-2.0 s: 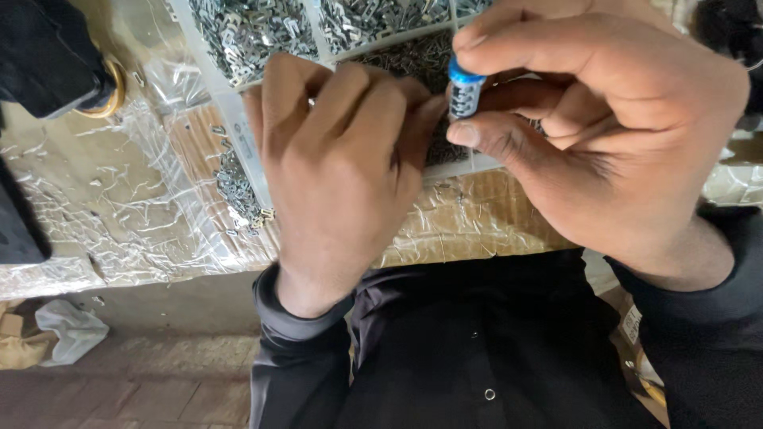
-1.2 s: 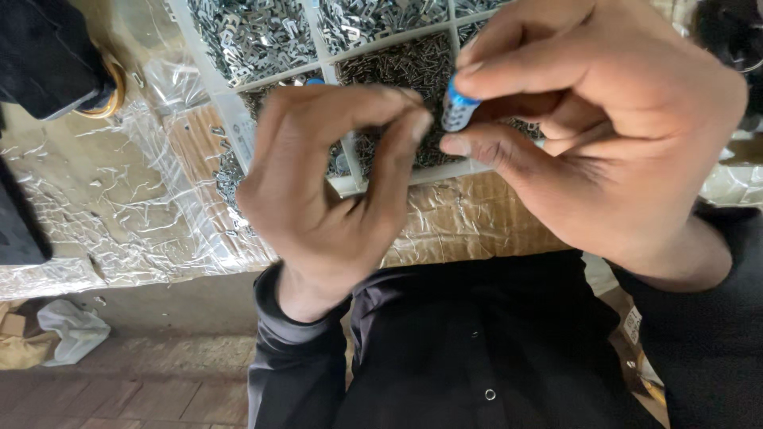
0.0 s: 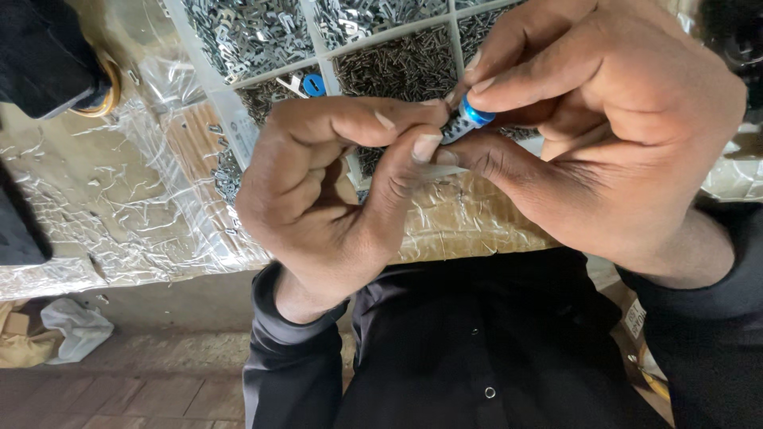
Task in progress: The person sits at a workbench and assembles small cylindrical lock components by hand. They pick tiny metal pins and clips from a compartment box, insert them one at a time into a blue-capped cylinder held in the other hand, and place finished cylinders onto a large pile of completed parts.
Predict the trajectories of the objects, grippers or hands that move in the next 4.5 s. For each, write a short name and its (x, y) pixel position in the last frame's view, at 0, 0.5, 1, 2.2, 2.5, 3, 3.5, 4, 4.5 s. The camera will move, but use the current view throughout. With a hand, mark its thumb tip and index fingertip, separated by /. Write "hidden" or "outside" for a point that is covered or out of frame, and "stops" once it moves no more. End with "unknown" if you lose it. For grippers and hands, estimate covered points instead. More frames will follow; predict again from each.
blue-capped lock cylinder: (467, 120) (464, 124) (517, 76) (640, 218) outside (556, 281) (485, 293) (528, 316) (552, 303)
pair of black-headed keys on a ring: hidden hidden hidden (393, 374) (646, 208) (628, 197) stops
left hand: (417, 141)/(376, 127) (417, 140)/(378, 124) (427, 133)/(406, 107) (430, 323)/(436, 321) (556, 239)/(604, 218) (417, 245)/(425, 238) (449, 249)/(457, 224) (456, 249)/(481, 227) (497, 246)/(500, 199)
right hand: (462, 135)/(499, 87) (461, 131)/(488, 96) (517, 140)/(547, 63) (614, 242)/(666, 216) (708, 262)/outside (543, 302)/(572, 274) (482, 319)/(488, 283) (527, 341)/(539, 308) (538, 322)/(559, 289)

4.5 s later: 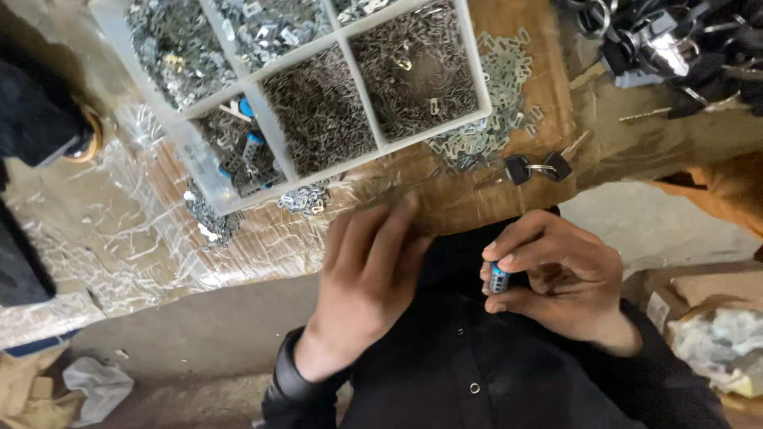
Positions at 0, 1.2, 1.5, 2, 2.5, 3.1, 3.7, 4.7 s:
blue-capped lock cylinder: (498, 278) (443, 267) (419, 276) (458, 304) (435, 289) (437, 281) (442, 269) (425, 274)
left hand: (439, 230)/(424, 184) (407, 265)/(406, 261) (400, 301)/(400, 293) (374, 235)/(348, 203) (406, 234)/(342, 183) (342, 271)/(340, 269) (439, 289)/(439, 273) (401, 287)/(391, 286)
right hand: (491, 299)/(501, 263) (445, 290)/(446, 248) (428, 302)/(422, 270) (462, 325)/(453, 284) (440, 320)/(434, 283) (441, 304)/(439, 267) (449, 298)/(445, 260) (436, 293)/(429, 252)

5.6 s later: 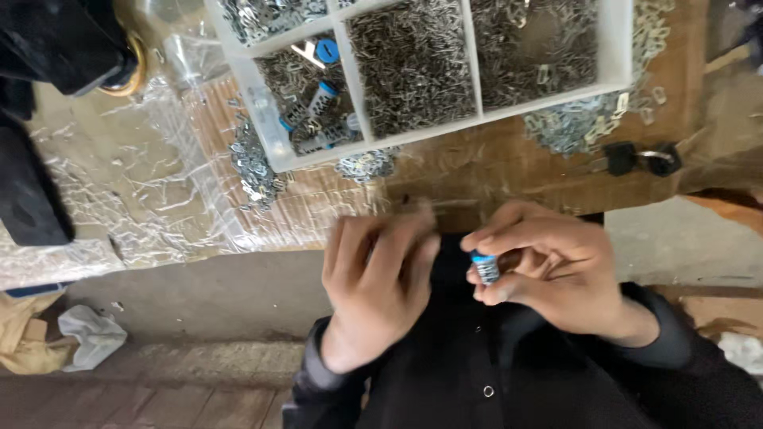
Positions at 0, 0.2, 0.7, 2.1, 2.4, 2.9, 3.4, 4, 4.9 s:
blue-capped lock cylinder: (485, 267) (495, 275) (517, 257) (526, 262) (479, 259) (540, 282) (489, 241) (477, 228) (471, 253)
left hand: (448, 234)/(434, 197) (443, 226)/(404, 165) (444, 264)/(447, 262) (437, 255)/(436, 251) (462, 276)/(472, 274) (458, 219)/(406, 165) (392, 244)/(392, 240) (466, 253)/(475, 252) (464, 265)/(461, 269)
right hand: (490, 287)/(483, 247) (500, 292)/(498, 250) (519, 277)/(519, 236) (532, 283)/(534, 240) (485, 277)/(480, 239) (542, 295)/(540, 253) (492, 262)/(490, 217) (481, 246)/(485, 212) (468, 276)/(476, 239)

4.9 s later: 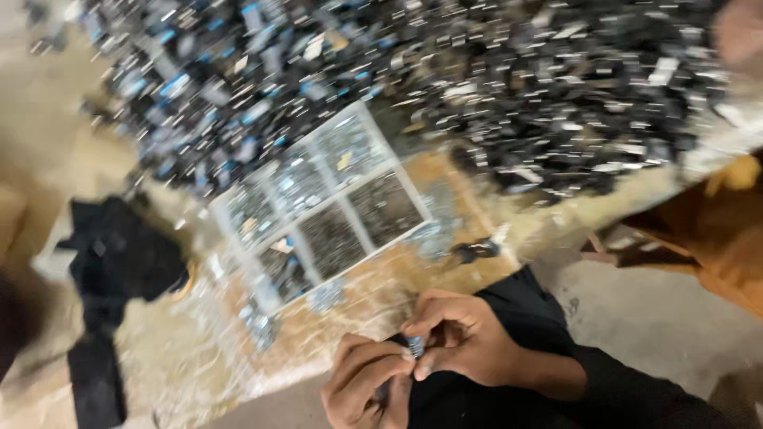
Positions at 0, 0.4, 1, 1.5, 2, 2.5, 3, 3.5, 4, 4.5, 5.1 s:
blue-capped lock cylinder: (415, 344) (403, 332) (524, 294) (422, 360) (425, 404) hidden hidden hidden hidden hidden hidden
blue-capped lock cylinder: hidden hidden hidden hidden hidden hidden (331, 265) (348, 215) (343, 224) (351, 232) (349, 236)
pair of black-headed keys on a ring: (476, 250) (476, 250) (481, 248) (395, 376) (403, 394) hidden hidden hidden hidden hidden hidden
left hand: (412, 356)/(403, 356) (390, 357)/(394, 347) (455, 268)/(461, 244) (400, 380)/(385, 379) (408, 422)/(403, 418) (292, 279)/(283, 266) (314, 270)/(301, 260) (336, 234)/(327, 228) (331, 236)/(319, 229) (333, 245)/(322, 241) (326, 247)/(312, 241)
right hand: (420, 365)/(413, 332) (416, 356)/(402, 327) (529, 301)/(519, 283) (432, 356)/(419, 346) (425, 406)/(415, 388) (361, 292)/(353, 273) (342, 253)/(321, 236) (358, 214)/(341, 197) (348, 232)/(337, 205) (357, 238)/(353, 216) (353, 245)/(351, 220)

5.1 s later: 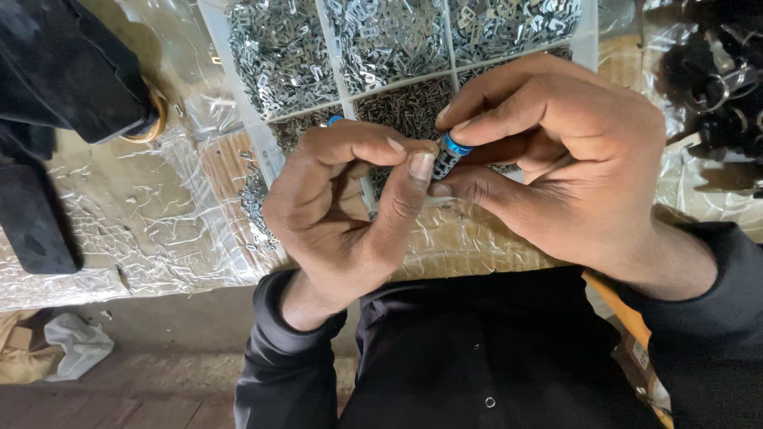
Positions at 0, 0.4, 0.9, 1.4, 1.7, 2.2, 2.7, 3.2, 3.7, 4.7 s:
blue-capped lock cylinder: (449, 155) (451, 154) (438, 150) (451, 133) (450, 146) (446, 137) (453, 138) (463, 121) (460, 139) (466, 133)
left hand: (409, 162)/(390, 147) (417, 164)/(399, 156) (421, 150)/(395, 133) (413, 147)/(395, 133) (411, 162)/(388, 151) (434, 134)/(402, 130) (418, 154)/(396, 145) (427, 145)/(414, 129) (420, 159)/(394, 147) (405, 156)/(387, 147)
right hand: (449, 168)/(467, 130) (453, 162)/(470, 131) (450, 147)/(453, 134) (468, 144)/(470, 107) (461, 155)/(472, 126) (448, 141)/(449, 110) (476, 145)/(472, 121) (461, 140)/(467, 95) (462, 144)/(479, 109) (467, 143)/(487, 111)

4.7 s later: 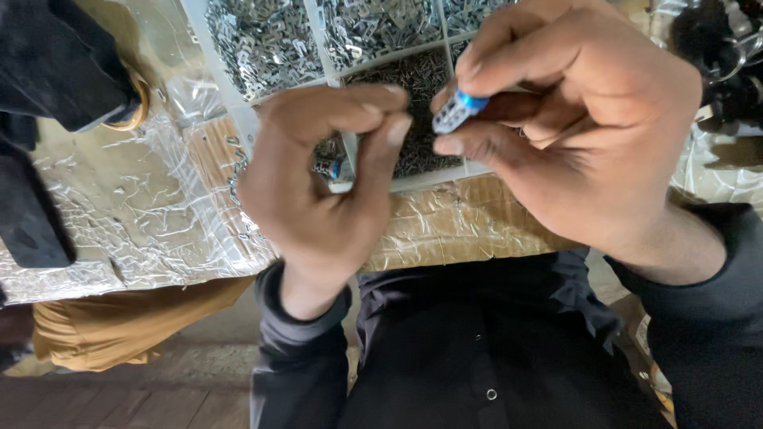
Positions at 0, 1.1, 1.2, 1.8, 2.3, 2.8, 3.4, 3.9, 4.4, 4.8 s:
blue-capped lock cylinder: (459, 110) (543, 280) (539, 278) (762, 238) (640, 266) (471, 315) (487, 292) (512, 288) (485, 302) (492, 335)
pair of black-headed keys on a ring: hidden hidden (472, 218) (663, 185) (620, 199) stops
right hand: (461, 120)/(481, 84) (538, 296)/(553, 274) (536, 296)/(552, 272) (703, 250)/outside (609, 280)/(657, 247) (473, 331)/(472, 295) (486, 314)/(493, 271) (515, 309)/(517, 263) (498, 318)/(489, 282) (505, 338)/(496, 307)

